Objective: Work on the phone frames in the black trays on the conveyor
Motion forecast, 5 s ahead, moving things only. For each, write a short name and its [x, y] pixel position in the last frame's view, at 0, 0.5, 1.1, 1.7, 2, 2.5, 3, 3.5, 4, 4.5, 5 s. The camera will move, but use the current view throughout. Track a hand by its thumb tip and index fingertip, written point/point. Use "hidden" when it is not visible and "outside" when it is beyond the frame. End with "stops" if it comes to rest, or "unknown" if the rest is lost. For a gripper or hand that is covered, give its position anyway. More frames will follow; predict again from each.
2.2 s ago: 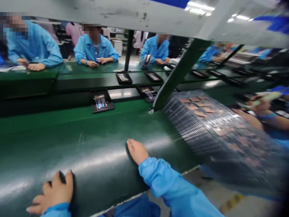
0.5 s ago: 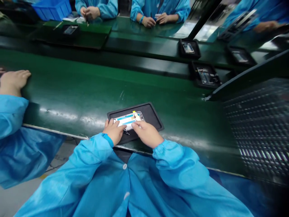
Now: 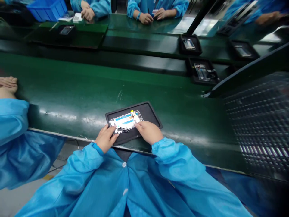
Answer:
black tray with phone frame: [133, 123] [125, 134] stops
cream pointed pry tool: hidden hidden [143, 150] [139, 135] [137, 137] [135, 138] [136, 136] [137, 135] [135, 138] stops
left hand: [116, 134]/[116, 127] [103, 146]/[104, 141] [125, 138]/[126, 138] stops
right hand: [136, 124]/[136, 127] [125, 137]/[127, 144] [126, 133]/[127, 139] [145, 126]/[142, 123] [142, 134]/[140, 129] [139, 137]/[136, 132] [125, 135]/[124, 137] [144, 129]/[140, 126] [138, 135]/[137, 131] [139, 135]/[137, 131] [136, 135]/[133, 133]

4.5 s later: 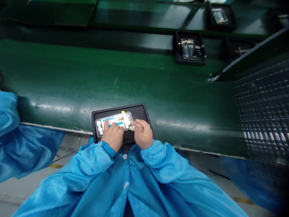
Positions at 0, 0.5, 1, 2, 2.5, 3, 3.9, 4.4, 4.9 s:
cream pointed pry tool: [132, 128] [130, 128] [132, 126] [132, 118] [127, 116] [126, 117] stops
left hand: [121, 131]/[123, 131] [121, 131]/[123, 131] [122, 130]/[122, 131] [120, 120]/[120, 119] [120, 121]/[121, 117] [118, 122]/[121, 118] [121, 121]/[122, 119] stops
right hand: [136, 125]/[135, 121] [134, 125]/[130, 123] [137, 117]/[134, 117] [138, 108]/[134, 106] [130, 110]/[130, 106] [117, 113]/[116, 114] [127, 111]/[124, 110] [127, 109]/[124, 110] [128, 111]/[126, 109]

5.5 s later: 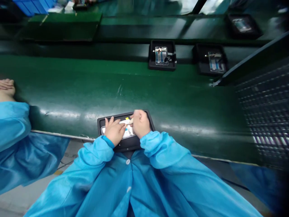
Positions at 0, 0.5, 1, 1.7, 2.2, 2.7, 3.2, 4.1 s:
black tray with phone frame: [126, 131] [124, 129] [125, 131] [52, 102] [17, 97] stops
black tray with phone frame: [163, 55] [163, 55] [163, 55] [163, 55] [153, 40] [151, 69] [131, 123] [124, 132]
cream pointed pry tool: [131, 122] [132, 121] [147, 119] [157, 102] hidden hidden hidden [148, 146]
left hand: [124, 126]/[125, 124] [123, 123]/[124, 124] [108, 156]/[105, 148] [77, 98]/[75, 105] [107, 112]/[103, 110] [107, 109]/[104, 106] [97, 121]/[98, 119] [132, 130]/[134, 128]
right hand: [134, 111]/[130, 115] [137, 111]/[134, 111] [153, 103]/[149, 105] [165, 87]/[161, 92] [155, 70]/[159, 67] [136, 106]/[141, 107] [116, 130]/[114, 127] [136, 128]/[134, 132]

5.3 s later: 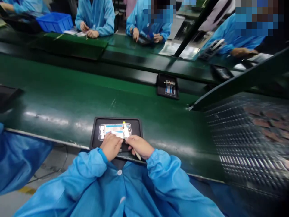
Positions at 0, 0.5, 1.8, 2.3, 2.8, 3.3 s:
black tray with phone frame: [116, 136] [118, 133] stops
cream pointed pry tool: [138, 155] [136, 136] [138, 154] [139, 141] [134, 135] hidden
right hand: [126, 139]/[126, 143] [143, 126]/[140, 125] [126, 140]/[125, 143] [137, 125]/[135, 129] [139, 131]/[137, 127] [128, 131]/[126, 134]

